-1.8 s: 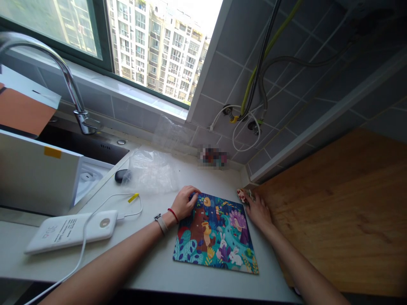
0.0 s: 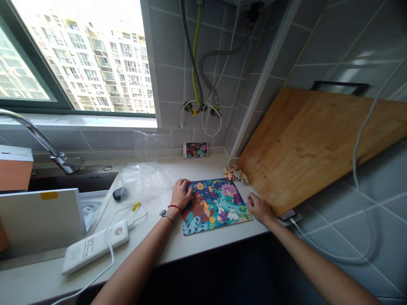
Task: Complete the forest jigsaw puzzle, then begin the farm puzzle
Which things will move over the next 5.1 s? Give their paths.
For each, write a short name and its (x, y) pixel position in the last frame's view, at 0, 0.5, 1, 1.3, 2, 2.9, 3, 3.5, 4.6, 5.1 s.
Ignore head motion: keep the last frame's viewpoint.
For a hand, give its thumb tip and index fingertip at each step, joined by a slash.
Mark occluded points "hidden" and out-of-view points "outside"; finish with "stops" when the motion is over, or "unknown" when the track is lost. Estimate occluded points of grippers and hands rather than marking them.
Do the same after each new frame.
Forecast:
pale green jigsaw piece: hidden hidden hidden hidden hidden hidden hidden hidden (246, 185) (228, 193)
left hand: (191, 186)/(192, 183) (192, 184)/(191, 180) (189, 181)/(185, 176) (189, 181)/(183, 178) (191, 181)/(185, 179) (182, 180)/(189, 181) (181, 180)/(189, 182) (186, 181)/(193, 184) (191, 185)/(199, 191) (192, 185)/(198, 191)
right hand: (250, 200)/(247, 201) (250, 200)/(247, 201) (249, 201)/(247, 201) (249, 202)/(246, 202) (250, 201)/(247, 203) (245, 192)/(243, 188) (242, 190)/(241, 185) (243, 189)/(242, 185) (249, 186)/(248, 184) (237, 177)/(230, 177)

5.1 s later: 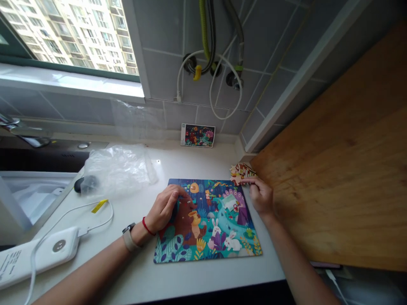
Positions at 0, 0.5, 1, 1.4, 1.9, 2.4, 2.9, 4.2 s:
folded puzzle picture leaflet: (198, 136) (198, 136) (199, 136) (204, 152) (213, 163) (215, 167) (218, 183) (209, 167)
left hand: (177, 192)/(186, 199) (194, 163)/(188, 154) (179, 133)/(184, 136) (199, 153)/(188, 151) (202, 167)/(191, 158) (203, 168)/(190, 155) (206, 171)/(206, 166) (196, 153)/(185, 146)
right hand: (249, 185)/(239, 183) (234, 185)/(228, 186) (231, 183)/(226, 183) (230, 180)/(227, 181) (236, 177)/(237, 165) (237, 179)/(234, 177) (238, 178)/(240, 187) (240, 176)/(240, 187)

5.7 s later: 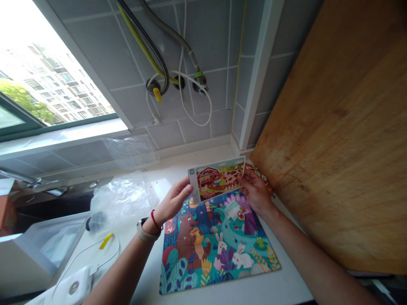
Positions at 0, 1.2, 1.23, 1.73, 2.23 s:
folded puzzle picture leaflet: (218, 180) (192, 146) stops
left hand: (190, 185)/(202, 179) (185, 153)/(180, 150) (185, 154)/(180, 150) (182, 156)/(178, 151) (184, 152)/(178, 150)
right hand: (238, 177)/(240, 176) (224, 190)/(222, 192) stops

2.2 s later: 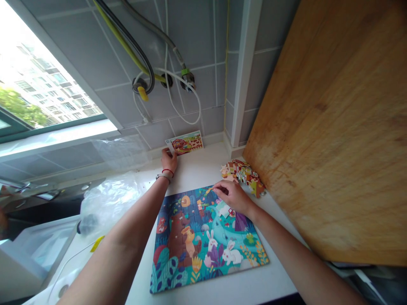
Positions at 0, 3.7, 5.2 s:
left hand: (177, 151)/(171, 150) (248, 176)/(243, 176) (189, 228)/(193, 223)
right hand: (214, 189)/(213, 192) (213, 185)/(213, 185) (222, 183)/(220, 175)

